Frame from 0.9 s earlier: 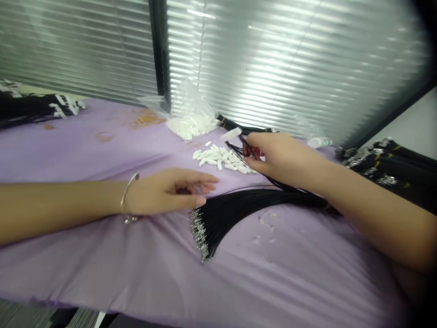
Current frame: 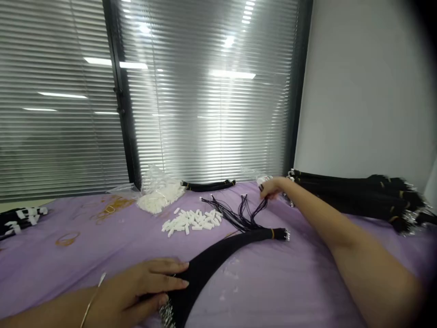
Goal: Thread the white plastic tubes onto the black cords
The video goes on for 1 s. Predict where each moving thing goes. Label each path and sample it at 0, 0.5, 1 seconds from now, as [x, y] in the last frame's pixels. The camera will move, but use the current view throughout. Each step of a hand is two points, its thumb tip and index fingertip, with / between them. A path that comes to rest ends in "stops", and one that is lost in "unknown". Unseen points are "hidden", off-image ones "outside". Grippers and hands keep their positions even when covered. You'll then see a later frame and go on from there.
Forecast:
black cord with white plastic tube: [259, 206] [240, 209] hidden
right hand: [260, 198]/[265, 200] [244, 198]/[245, 196] unknown

